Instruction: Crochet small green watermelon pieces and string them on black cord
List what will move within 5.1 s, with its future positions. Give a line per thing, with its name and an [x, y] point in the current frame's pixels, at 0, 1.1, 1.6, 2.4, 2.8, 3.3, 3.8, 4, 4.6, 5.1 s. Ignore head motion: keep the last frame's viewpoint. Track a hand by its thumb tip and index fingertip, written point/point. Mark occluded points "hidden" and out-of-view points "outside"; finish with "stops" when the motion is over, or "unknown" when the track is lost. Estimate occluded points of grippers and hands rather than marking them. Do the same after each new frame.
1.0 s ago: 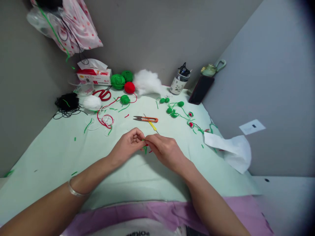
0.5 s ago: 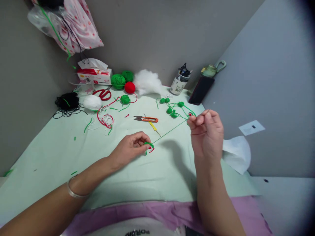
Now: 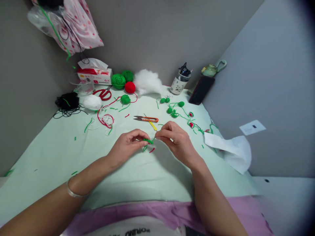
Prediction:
right hand: [160, 135]/[155, 138] [155, 137]/[150, 139] [148, 141]/[144, 140] [168, 129]/[164, 128] [162, 132]/[157, 135] [160, 134]/[154, 137] [152, 139]/[146, 132] [149, 141]/[143, 141] [197, 115]/[193, 115] [162, 132]/[156, 135]

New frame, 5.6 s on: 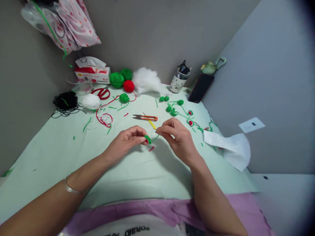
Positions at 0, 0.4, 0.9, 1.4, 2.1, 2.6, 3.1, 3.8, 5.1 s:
left hand: [147, 138]/[147, 137] [147, 139]/[148, 138] [147, 139]/[148, 138] [147, 138]/[147, 140] [147, 137]/[145, 136] [145, 134]/[142, 134] [145, 135]/[140, 134] [146, 139]/[144, 137] [148, 140]/[146, 138]
right hand: [161, 131]/[155, 134] [157, 134]/[152, 137] [158, 134]/[152, 136] [150, 141]/[143, 140] [182, 117]/[181, 120] [173, 121]/[170, 116] [149, 135]/[147, 137] [157, 134]/[153, 140] [196, 112]/[199, 104]

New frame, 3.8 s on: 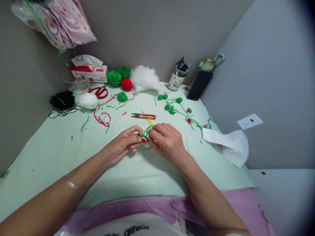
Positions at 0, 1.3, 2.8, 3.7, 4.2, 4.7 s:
right hand: [155, 132]/[151, 139] [193, 109]/[196, 101] [155, 134]/[151, 136] [152, 135]/[146, 136] [186, 113]/[183, 118] [158, 131]/[154, 133]

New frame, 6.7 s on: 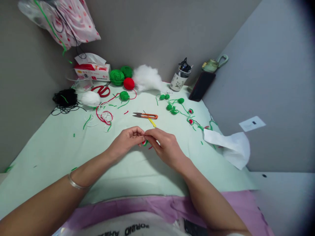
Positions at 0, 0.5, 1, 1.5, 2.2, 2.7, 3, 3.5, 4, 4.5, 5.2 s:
small crocheted watermelon slice: [145, 143] [146, 145] [142, 135] [143, 131] [139, 129] [141, 133] [141, 132] [143, 133] [151, 149] [150, 147] [141, 132]
thin metal yarn needle: hidden hidden hidden [159, 130] [149, 132] [148, 135] [147, 135] hidden hidden hidden hidden
left hand: [147, 138]/[146, 138] [150, 142]/[147, 142] [143, 132]/[141, 130] [145, 132]/[142, 131] [143, 131]/[143, 129] [145, 134]/[146, 134] [146, 134]/[146, 133] [148, 136]/[148, 136] [155, 152]/[152, 153] [153, 149]/[150, 153] [143, 133]/[143, 135]
right hand: [147, 138]/[143, 138] [186, 115]/[183, 118] [162, 125]/[162, 127] [162, 125]/[159, 128] [155, 134]/[152, 137] [151, 135]/[151, 139] [147, 134]/[149, 137] [149, 133]/[146, 129] [159, 124]/[161, 126] [178, 111]/[180, 116] [158, 122]/[153, 118]

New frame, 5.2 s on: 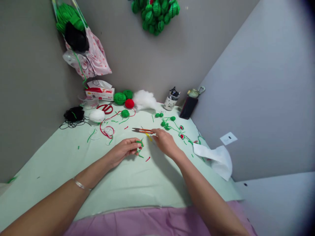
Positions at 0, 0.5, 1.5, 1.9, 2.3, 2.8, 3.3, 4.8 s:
small crocheted watermelon slice: [140, 144] [137, 140] [137, 141] [137, 141] [137, 141] [133, 138] [117, 131] [117, 131]
orange thread snips: [144, 131] [146, 125] [144, 141] [144, 142] [145, 142] [158, 126] stops
left hand: [143, 144]/[142, 147] [140, 140]/[140, 138] [140, 141]/[142, 138] [140, 141]/[142, 138] [140, 141]/[143, 138] [135, 135]/[137, 134] [136, 137]/[137, 134] [144, 143]/[144, 146]
right hand: [154, 137]/[150, 133] [152, 128]/[148, 129] [145, 142]/[145, 147] [145, 142]/[144, 147] [146, 141]/[144, 146] [145, 138]/[143, 139] [146, 140]/[143, 142] [181, 137]/[179, 136]

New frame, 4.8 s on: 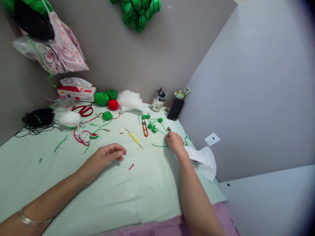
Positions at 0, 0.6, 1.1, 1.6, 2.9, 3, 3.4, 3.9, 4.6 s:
small crocheted watermelon slice: [168, 136] [127, 152] [122, 147] [123, 149] [121, 149] [121, 150] [120, 150] [122, 154] [123, 157]
left hand: [124, 150]/[125, 153] [128, 157]/[129, 150] [123, 148]/[123, 151] [122, 147]/[121, 158] [123, 151]/[118, 152] [123, 152]/[117, 150] [123, 152]/[123, 149] [125, 155]/[126, 153] [125, 159]/[127, 158]
right hand: [168, 139]/[166, 139] [128, 148]/[128, 151] [131, 142]/[133, 146] [125, 152]/[124, 148] [122, 150]/[124, 148] [122, 151]/[125, 150] [126, 148]/[128, 149] [131, 150]/[127, 152] [135, 152]/[130, 155]

